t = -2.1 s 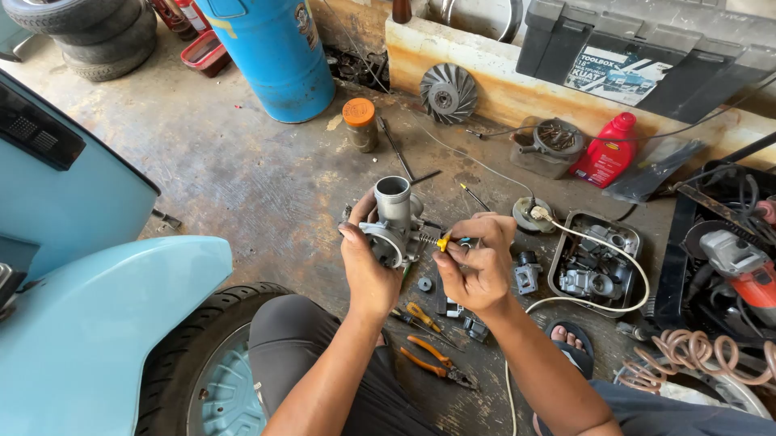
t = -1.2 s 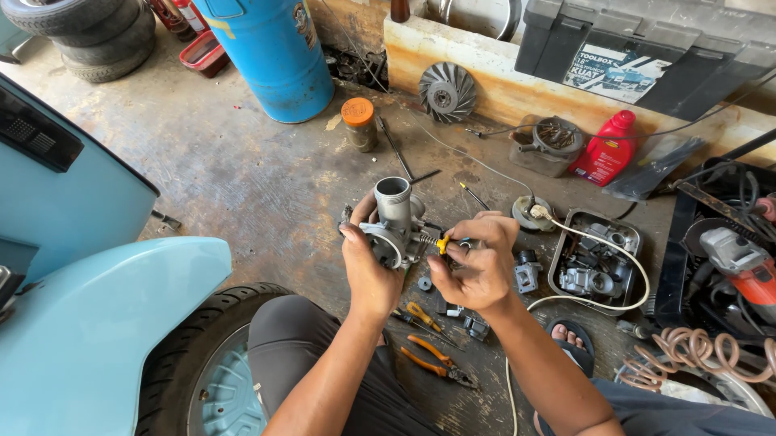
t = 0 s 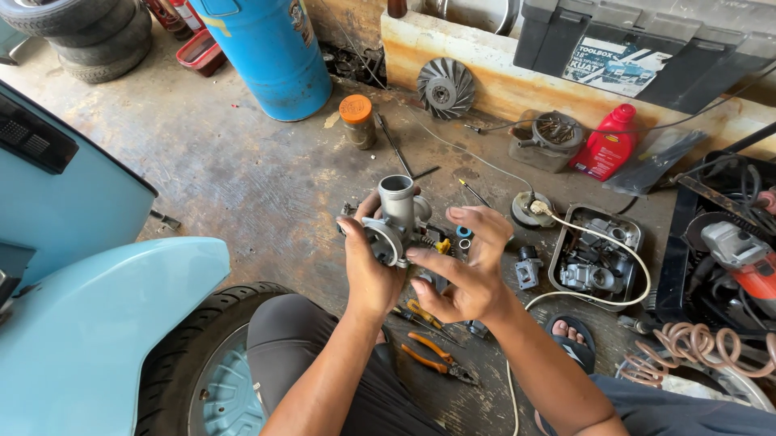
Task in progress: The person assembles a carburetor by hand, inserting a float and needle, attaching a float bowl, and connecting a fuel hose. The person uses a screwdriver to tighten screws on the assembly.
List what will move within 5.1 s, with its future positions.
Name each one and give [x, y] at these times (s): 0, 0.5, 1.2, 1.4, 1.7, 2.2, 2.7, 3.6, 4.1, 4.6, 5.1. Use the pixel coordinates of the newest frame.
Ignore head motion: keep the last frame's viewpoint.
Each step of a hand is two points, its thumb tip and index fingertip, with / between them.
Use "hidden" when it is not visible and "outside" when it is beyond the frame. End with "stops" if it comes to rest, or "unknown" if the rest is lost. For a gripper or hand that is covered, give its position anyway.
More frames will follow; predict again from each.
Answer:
left hand: [335, 218]/[391, 183] [333, 222]/[382, 186] [344, 232]/[392, 190] [344, 232]/[392, 190] [333, 228]/[383, 188] [333, 225]/[380, 188] [329, 227]/[374, 186] [342, 226]/[379, 187] [346, 226]/[379, 189] stops
right hand: [416, 285]/[411, 263] [444, 272]/[466, 263] [417, 300]/[458, 275] [409, 301]/[435, 267] [429, 292]/[464, 269] [430, 255]/[434, 242] [432, 250]/[431, 238] [434, 260]/[443, 233] [430, 262]/[442, 229] [432, 256]/[443, 227] [434, 253]/[444, 225]

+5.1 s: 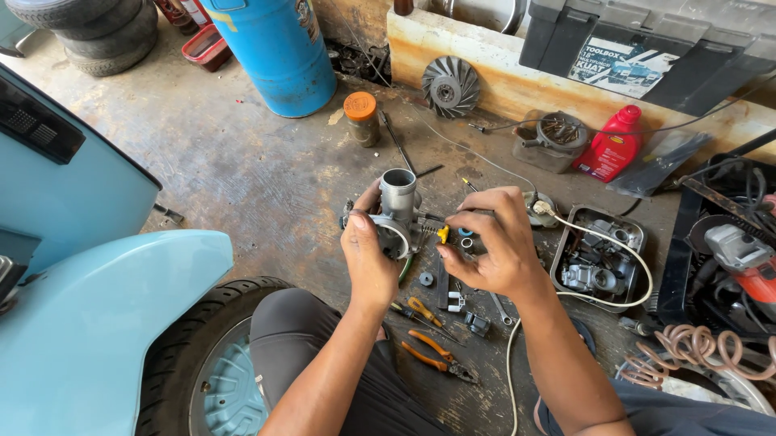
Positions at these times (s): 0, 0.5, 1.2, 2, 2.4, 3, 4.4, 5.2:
silver carburetor body: [395, 217] [403, 215] [401, 214] [409, 215] [407, 216] [409, 218] [395, 216] [419, 209]
yellow-knobbed screw with spring: [441, 233] [444, 232] [442, 230] [448, 232] [448, 234] [450, 232] [440, 231] [459, 215]
left hand: [352, 217]/[382, 183] [365, 208]/[388, 180] [364, 205]/[386, 179] [370, 208]/[393, 179] [367, 211]/[393, 183] [372, 213]/[399, 182] [350, 206]/[384, 182] [405, 215]/[402, 173]
right hand: [438, 250]/[448, 222] [440, 244]/[448, 222] [445, 234]/[446, 222] [442, 256]/[455, 226] [444, 247]/[454, 230] [440, 248]/[454, 229] [435, 244]/[443, 221] [459, 223]/[458, 203]

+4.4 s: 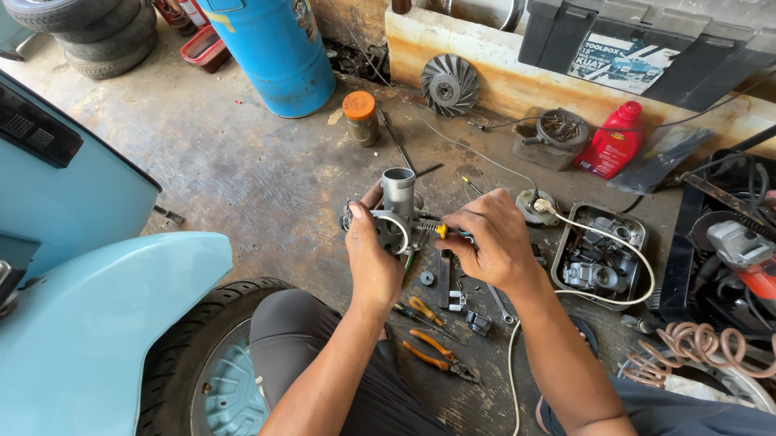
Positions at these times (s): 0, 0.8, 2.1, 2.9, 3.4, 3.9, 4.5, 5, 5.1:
silver carburetor body: [395, 214] [418, 207] [413, 210] [419, 230] stops
yellow-knobbed screw with spring: [440, 229] [459, 213] [456, 206] [454, 210] stops
left hand: [349, 205]/[383, 180] [404, 214]/[402, 171] [384, 199]/[386, 174] [383, 187]/[425, 206] [382, 187]/[420, 204] [383, 188]/[410, 201] [375, 190]/[410, 199] [377, 188]/[418, 205] [376, 188]/[417, 205]
right hand: [435, 242]/[443, 219] [459, 221]/[458, 201] [458, 212]/[456, 196] [452, 211]/[450, 202] [451, 217]/[450, 203] [453, 215]/[447, 203] stops

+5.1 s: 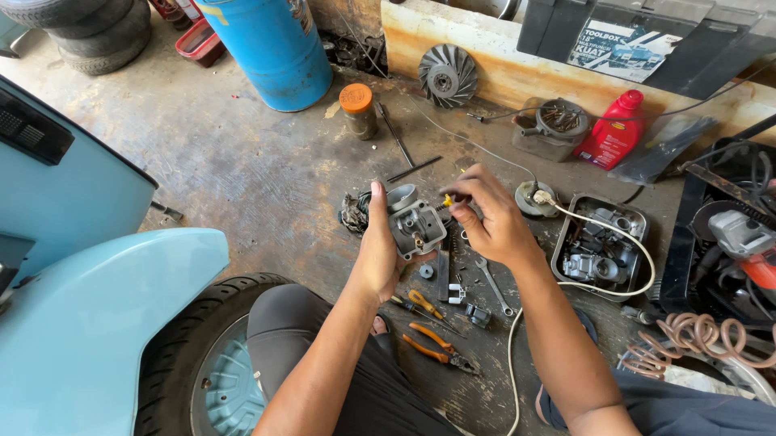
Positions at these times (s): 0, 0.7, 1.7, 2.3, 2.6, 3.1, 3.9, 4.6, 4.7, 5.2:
silver carburetor body: [415, 223] [413, 218] [413, 214] [406, 215] [405, 218] [403, 227] [378, 253] [384, 234] [383, 231] [386, 224]
yellow-knobbed screw with spring: [446, 200] [451, 207] [454, 201] [441, 199] [443, 206] [438, 219] [411, 232] [416, 220] [417, 219] [421, 210]
metal throttle slide cylinder: [464, 234] [464, 234] [464, 234] [464, 234] [465, 232] [467, 235] [427, 196] [422, 224] [425, 222] [458, 192]
left hand: [371, 181]/[415, 197] [379, 217]/[398, 173] [410, 206]/[398, 171] [440, 225]/[400, 181] [439, 230]/[403, 188] [437, 235]/[402, 196] [414, 275]/[388, 224] [422, 257]/[399, 211] [423, 254]/[395, 207] [424, 247]/[390, 196]
right hand: [450, 206]/[441, 191] [462, 209]/[448, 199] [450, 206]/[446, 191] [462, 203]/[461, 200] [464, 244]/[469, 231] [466, 247]/[470, 240] [435, 202]/[454, 166] [437, 245]/[438, 211] [443, 244]/[442, 210] [457, 204]/[449, 180]

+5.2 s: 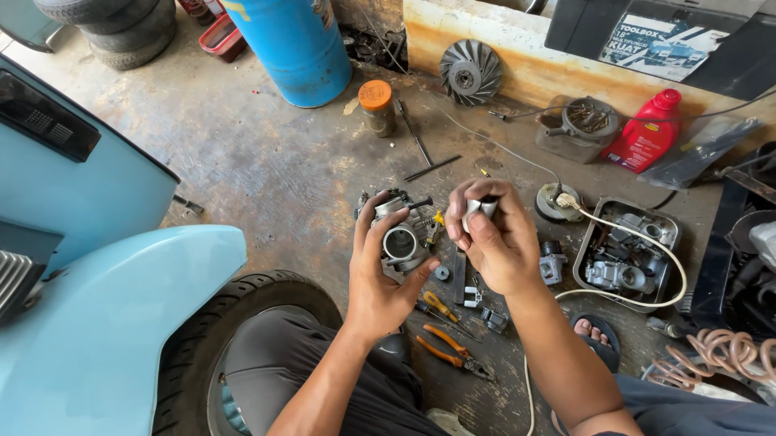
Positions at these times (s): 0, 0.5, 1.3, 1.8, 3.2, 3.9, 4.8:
silver carburetor body: [401, 233] [401, 232] [404, 239] [401, 238] [403, 240] [417, 245] [419, 244]
metal throttle slide cylinder: [478, 213] [495, 243] [405, 277] [396, 274] [398, 264] hidden hidden
left hand: [440, 257]/[407, 205] [441, 264]/[375, 198] [427, 265]/[387, 199] [421, 262]/[387, 195] [426, 258]/[385, 197] [444, 271]/[409, 211] [442, 269]/[406, 216]
right hand: [475, 214]/[467, 189] [450, 243]/[484, 179] [410, 278]/[408, 249] [405, 271]/[406, 247] [406, 277]/[412, 258] [432, 227]/[449, 246] [434, 225]/[449, 247]

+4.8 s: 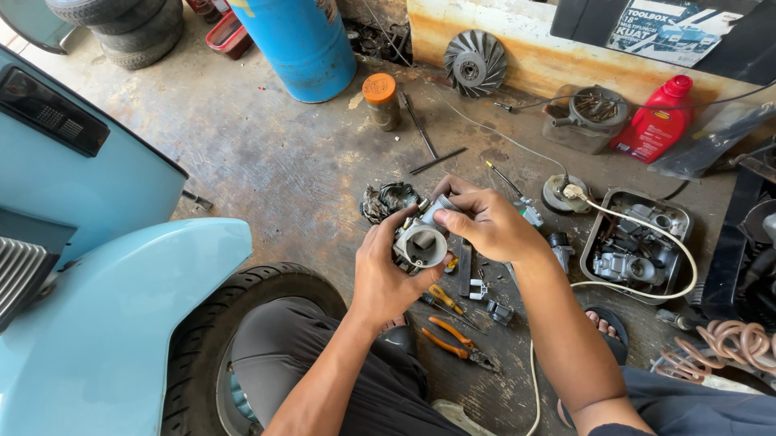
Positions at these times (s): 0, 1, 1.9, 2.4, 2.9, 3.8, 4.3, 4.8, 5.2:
silver carburetor body: [424, 236] [405, 226] [412, 228] [415, 233] [413, 231] [410, 233] [412, 234] [413, 235] [397, 228]
thin metal coil spring: hidden [468, 227] [480, 240] [470, 161] [432, 222] [410, 239] [411, 237] [414, 239] [393, 219]
left hand: [447, 261]/[411, 208] [436, 236]/[395, 192] [426, 243]/[407, 209] [425, 245]/[410, 208] [431, 238]/[406, 205] [424, 248]/[409, 208] [425, 248]/[412, 210] [427, 246]/[409, 209] [420, 239]/[395, 208]
right hand: [439, 217]/[454, 240] [495, 166]/[484, 162] [480, 254]/[487, 252] [478, 176]/[490, 168] [451, 248]/[460, 235] [420, 254]/[413, 242] [426, 244]/[421, 247] [434, 226]/[433, 229] [447, 251]/[449, 240]

